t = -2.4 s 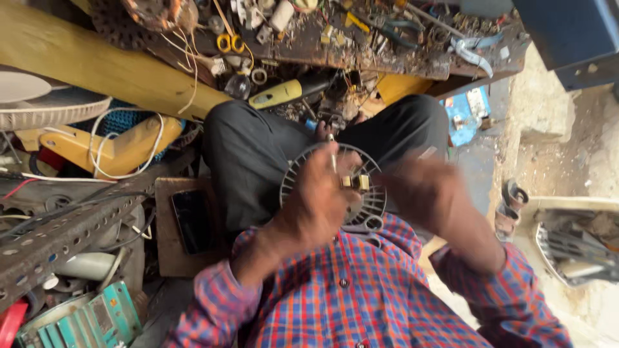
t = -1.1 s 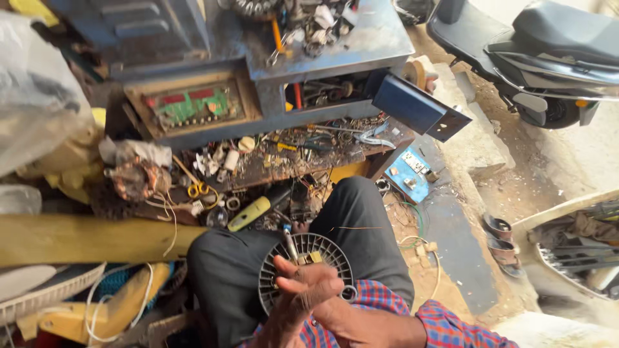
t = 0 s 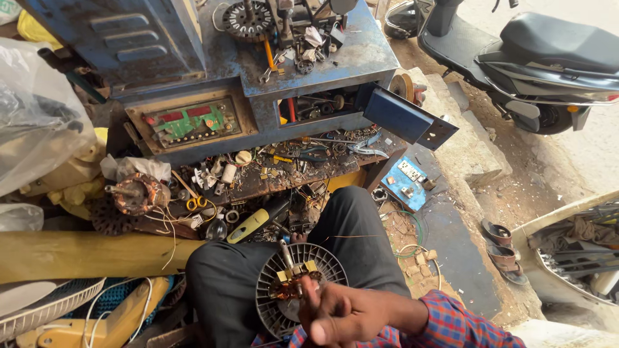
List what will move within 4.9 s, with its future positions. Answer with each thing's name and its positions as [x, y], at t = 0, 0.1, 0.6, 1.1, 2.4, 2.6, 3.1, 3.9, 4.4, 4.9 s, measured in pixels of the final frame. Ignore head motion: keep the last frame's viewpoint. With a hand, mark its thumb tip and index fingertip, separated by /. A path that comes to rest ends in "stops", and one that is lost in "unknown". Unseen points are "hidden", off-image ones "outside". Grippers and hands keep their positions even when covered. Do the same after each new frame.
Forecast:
motor stator with metal shaft: [294, 275] [294, 275] [298, 276] [303, 279] [304, 275] [301, 278] [300, 275] [307, 281] [306, 279] [300, 278]
left hand: [315, 321]/[305, 277] [318, 303]/[306, 267] [297, 280]/[291, 275] [302, 258]/[301, 255] [306, 273]/[306, 269] [300, 249]/[299, 246] [303, 272]/[302, 267] [314, 263]/[311, 261] [305, 250]/[295, 247] [298, 248]/[291, 244]
right hand: [319, 328]/[340, 339] [319, 316]/[320, 323] [321, 276]/[313, 270] [333, 297]/[325, 293] [343, 260]/[342, 255] [312, 228]/[312, 222] [316, 237]/[317, 232] [331, 264]/[326, 258] [322, 248]/[316, 244] [314, 233]/[315, 228]

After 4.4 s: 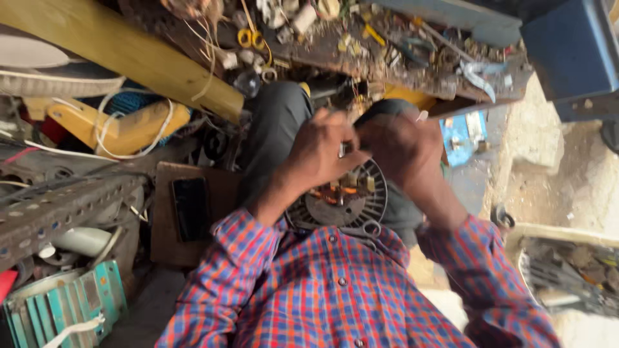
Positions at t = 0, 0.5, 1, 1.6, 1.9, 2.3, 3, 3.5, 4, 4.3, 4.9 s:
left hand: [353, 158]/[344, 150] [356, 156]/[350, 147] [348, 175]/[347, 168] [350, 179]/[350, 175] [347, 169]/[346, 163] [355, 162]/[348, 156] [345, 164]/[346, 160] [351, 174]/[348, 168] [358, 157]/[347, 148] [343, 189]/[349, 179] [350, 190]/[354, 186]
right hand: [365, 163]/[363, 156] [367, 143]/[372, 140] [366, 152]/[368, 144] [368, 154]/[370, 151] [375, 219]/[363, 211] [370, 156]/[370, 148] [372, 214]/[368, 209] [368, 185]/[367, 177] [366, 150]/[363, 143] [378, 190]/[374, 182] [381, 191]/[373, 187]

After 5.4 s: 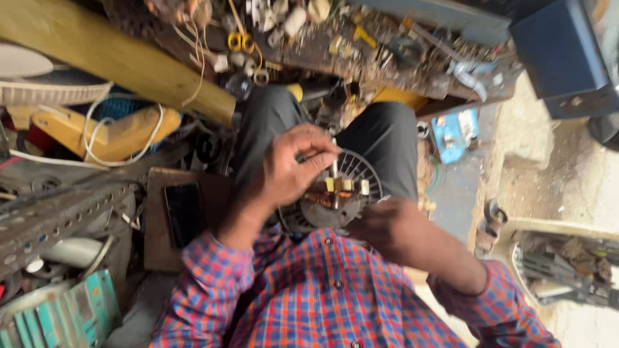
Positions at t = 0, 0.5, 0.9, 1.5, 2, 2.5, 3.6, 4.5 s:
left hand: [333, 166]/[336, 159] [342, 174]/[338, 169] [338, 145]/[335, 145] [342, 160]/[339, 157] [341, 197]/[337, 170] [336, 192]/[340, 182] [338, 176]/[341, 173] [341, 163]/[341, 159]
right hand: [364, 224]/[367, 217] [356, 194]/[359, 191] [353, 148]/[355, 144] [361, 144]/[362, 141] [368, 166]/[369, 162] [377, 195]/[372, 190] [367, 218]/[360, 209] [360, 141]/[362, 136]

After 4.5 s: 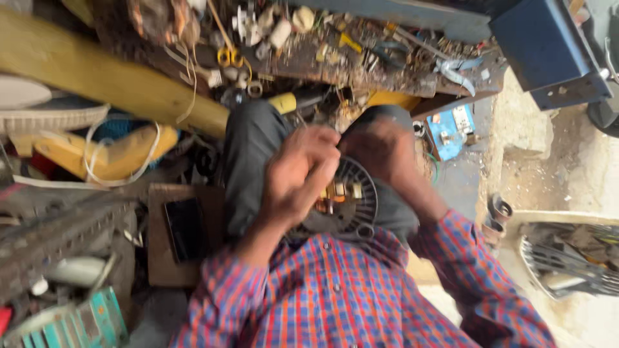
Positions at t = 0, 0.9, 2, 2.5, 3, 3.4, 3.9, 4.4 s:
thin copper wire: hidden hidden hidden hidden hidden [348, 138] [393, 152] [343, 163]
left hand: [334, 167]/[333, 163] [345, 200]/[349, 194] [339, 164]/[338, 160] [338, 196]/[338, 193] [340, 197]/[335, 195] [353, 154]/[334, 150] [359, 197]/[360, 183] [335, 175]/[332, 170]
right hand: [352, 144]/[354, 139] [435, 215]/[429, 211] [348, 146]/[349, 143] [357, 162]/[359, 156] [374, 184]/[369, 179] [360, 132]/[365, 129] [414, 153]/[428, 146] [354, 123]/[360, 120]

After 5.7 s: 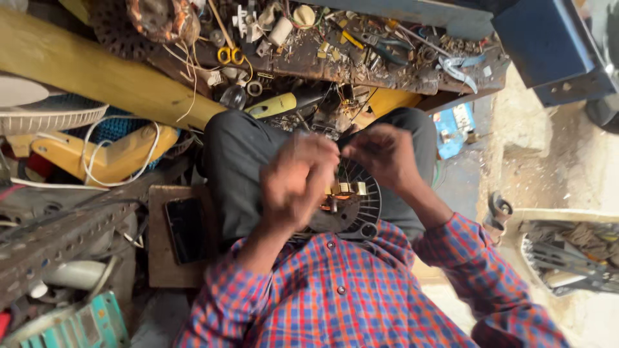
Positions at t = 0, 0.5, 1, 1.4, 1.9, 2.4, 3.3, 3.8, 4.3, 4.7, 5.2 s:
left hand: [336, 167]/[335, 164] [342, 202]/[342, 197] [337, 192]/[341, 183] [341, 180]/[339, 173] [352, 156]/[340, 149] [337, 178]/[339, 172] [339, 169]/[340, 163] [345, 171]/[339, 164] [350, 163]/[342, 156] [334, 200]/[342, 186] [336, 186]/[338, 184]
right hand: [353, 149]/[357, 146] [365, 177]/[365, 168] [369, 203]/[366, 194] [350, 192]/[359, 189] [364, 142]/[366, 140] [359, 153]/[360, 147] [354, 216]/[353, 213] [353, 175]/[353, 173] [359, 144]/[363, 142] [368, 183]/[366, 177] [372, 205]/[361, 199]

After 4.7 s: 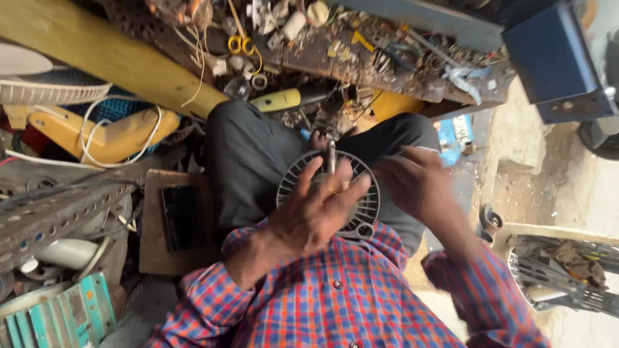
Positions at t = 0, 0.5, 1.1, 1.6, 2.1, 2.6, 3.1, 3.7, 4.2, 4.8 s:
motor stator with metal shaft: [334, 188] [336, 189] [338, 192] [331, 201] [333, 203] [330, 192] [333, 190] [331, 194] [336, 189] [335, 189]
thin copper wire: hidden hidden hidden hidden [388, 152] [388, 152] [369, 153] [345, 155] hidden hidden
left hand: [334, 199]/[342, 185] [337, 185]/[339, 183] [341, 186]/[339, 175] [330, 214]/[328, 183] [334, 213]/[330, 195] [326, 202]/[327, 188] [335, 199]/[337, 188] [344, 163]/[333, 160] [339, 194]/[337, 193] [348, 204]/[347, 198]
right hand: [368, 185]/[367, 179] [370, 207]/[360, 200] [363, 214]/[362, 208] [363, 192]/[375, 175] [344, 209]/[354, 199] [339, 201]/[349, 186] [353, 192]/[349, 179] [353, 152]/[355, 148] [363, 170]/[368, 163] [364, 167]/[366, 158]

